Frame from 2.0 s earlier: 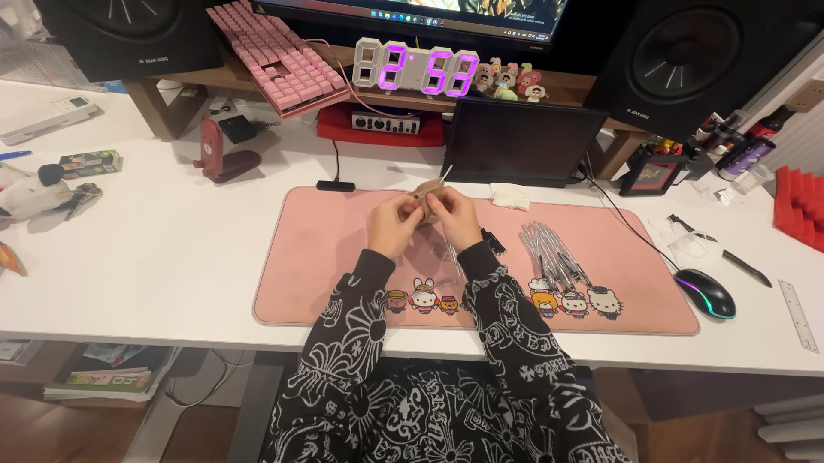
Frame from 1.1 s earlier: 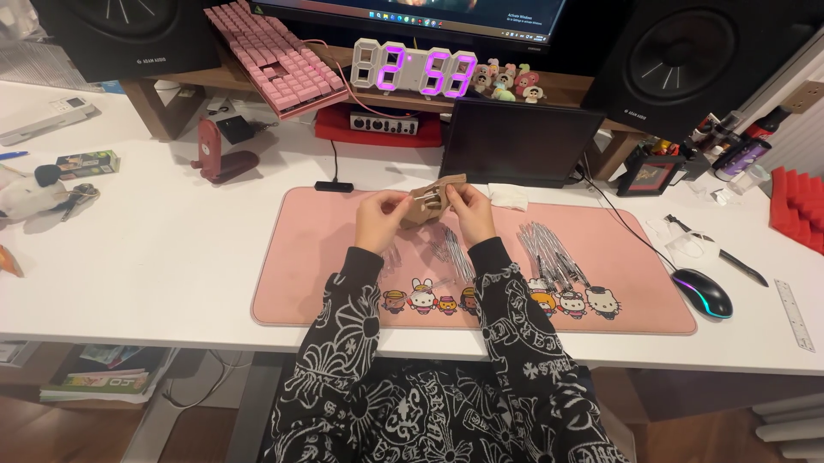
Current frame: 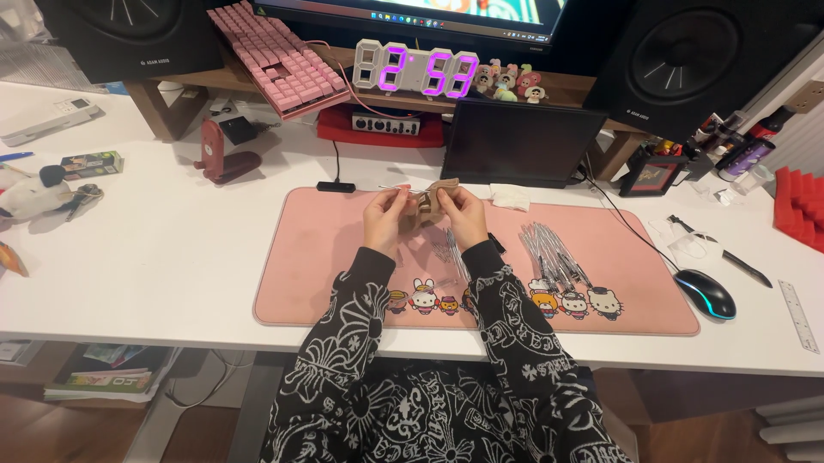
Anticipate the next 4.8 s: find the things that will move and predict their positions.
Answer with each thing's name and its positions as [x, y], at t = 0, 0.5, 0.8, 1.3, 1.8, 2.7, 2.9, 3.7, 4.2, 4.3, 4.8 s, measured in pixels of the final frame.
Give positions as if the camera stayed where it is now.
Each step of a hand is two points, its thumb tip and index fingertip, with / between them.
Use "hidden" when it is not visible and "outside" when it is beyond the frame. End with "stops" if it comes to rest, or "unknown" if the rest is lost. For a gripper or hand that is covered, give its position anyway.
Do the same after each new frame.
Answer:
thin white pen refill: [402, 190] [405, 200] [414, 195] [418, 208] [422, 193] [412, 190] [412, 190] [434, 204] [475, 177] [478, 176] [496, 177]
left hand: [407, 188]/[405, 186] [396, 184]/[400, 185] [425, 205]/[424, 200] [428, 212]/[430, 209] [421, 202]/[421, 201] [409, 196]/[409, 191] [408, 195]/[407, 192] [419, 199]/[425, 204] [450, 290]/[440, 275] [447, 288]/[440, 273] [459, 257]/[449, 253]
right hand: [435, 189]/[434, 196] [442, 188]/[440, 193] [435, 193]/[432, 193] [440, 188]/[436, 191] [437, 189]/[434, 189] [455, 184]/[451, 184] [447, 188]/[449, 179] [442, 196]/[439, 185] [471, 182]/[466, 184] [471, 183]/[466, 184] [490, 182]/[529, 155]

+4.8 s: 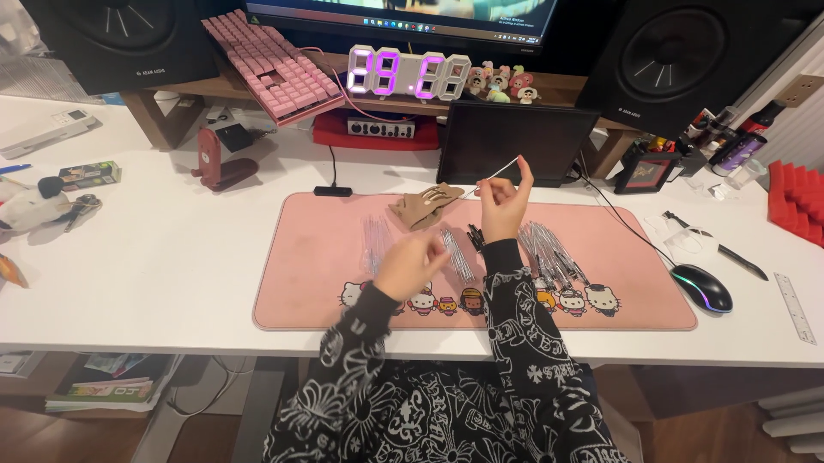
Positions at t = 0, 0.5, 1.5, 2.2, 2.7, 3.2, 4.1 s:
thin white pen refill: [491, 177] [488, 181] [458, 192] [450, 198] [440, 214] [434, 222] [423, 233]
clear pen barrel: [429, 255] [418, 242] [422, 246] [423, 248] [423, 249] [422, 244] [419, 239]
left hand: [456, 258]/[445, 254] [423, 210]/[428, 209] [434, 223]/[439, 222] [435, 224]/[440, 225] [435, 225]/[440, 227] [434, 223]/[438, 221] [432, 217]/[435, 216]
right hand: [485, 183]/[522, 155] [488, 182]/[515, 159] [461, 188]/[479, 158] [456, 189]/[466, 164] [455, 190]/[455, 175] [450, 193]/[447, 184] [437, 198]/[432, 194]

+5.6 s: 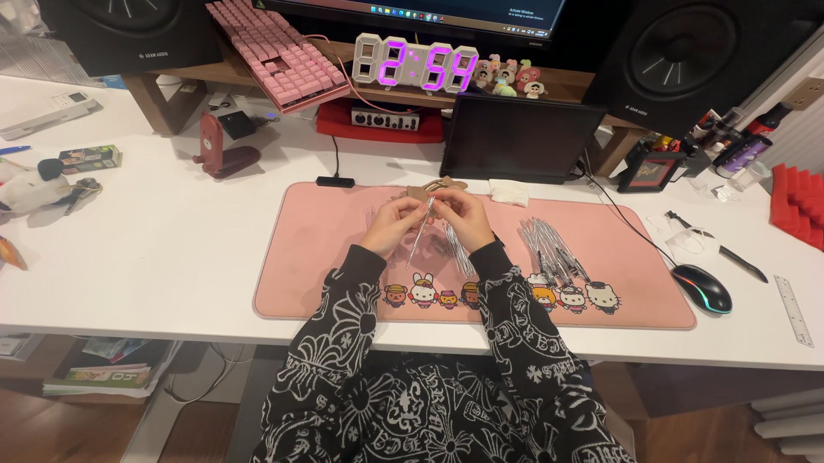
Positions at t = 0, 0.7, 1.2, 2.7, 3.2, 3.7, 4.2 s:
thin white pen refill: [421, 229] [421, 232] [421, 232] [420, 235] [425, 266] hidden hidden
clear pen barrel: [418, 235] [419, 237] [419, 238] [418, 241] [429, 264] [436, 289] [442, 284]
left hand: [429, 207]/[431, 205] [430, 204]/[432, 204] [431, 206]/[433, 205] [429, 208]/[431, 204] [446, 263]/[442, 258] [443, 293]/[434, 283] [446, 293]/[436, 279]
right hand: [431, 202]/[429, 192] [429, 204]/[428, 192] [431, 203]/[428, 190] [444, 195]/[440, 184] [498, 223]/[498, 219] [491, 232]/[495, 229] [492, 233]/[497, 234]

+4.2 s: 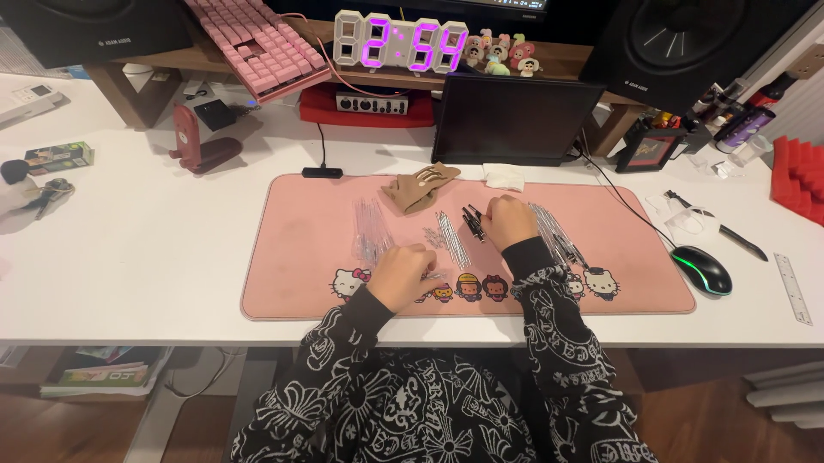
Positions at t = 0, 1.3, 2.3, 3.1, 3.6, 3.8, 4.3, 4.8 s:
clear pen barrel: [435, 277] [413, 285] stops
small black pen part: [484, 216] [374, 173] [409, 182] stops
left hand: [440, 286]/[428, 272] [371, 181]/[381, 182] [408, 186]/[409, 183] [413, 196]/[409, 189] [404, 192]/[403, 189] [410, 194]/[407, 188] [401, 190]/[400, 183] [407, 193]/[406, 185]
right hand: [486, 221]/[491, 221] [426, 176]/[447, 164] [428, 165]/[432, 158] [415, 180]/[415, 188] [406, 182]/[408, 186] [418, 175]/[415, 187] [413, 178]/[412, 181] [406, 180]/[407, 185]

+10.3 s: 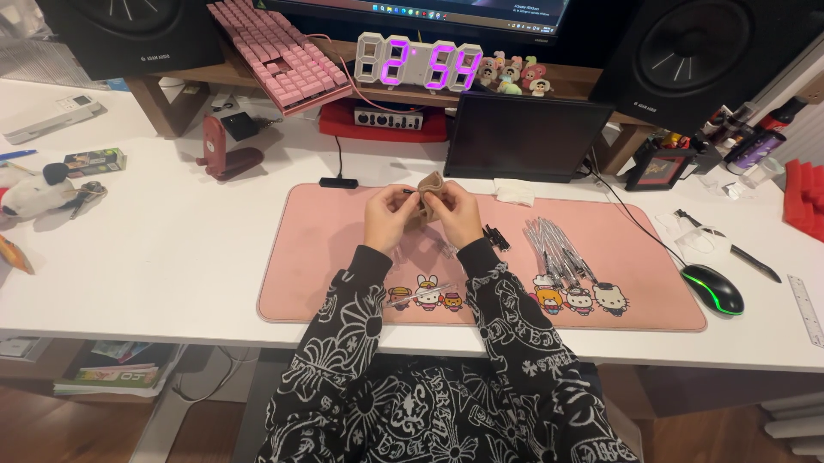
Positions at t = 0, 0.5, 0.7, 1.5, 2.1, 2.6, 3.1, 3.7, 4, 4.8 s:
left hand: [420, 195]/[417, 188] [406, 190]/[406, 187] [423, 200]/[420, 194] [418, 197]/[422, 211] [416, 195]/[422, 214] [419, 198]/[422, 205] [417, 196]/[421, 210] [417, 195]/[422, 210] [425, 201]/[421, 207] [422, 198]/[422, 202]

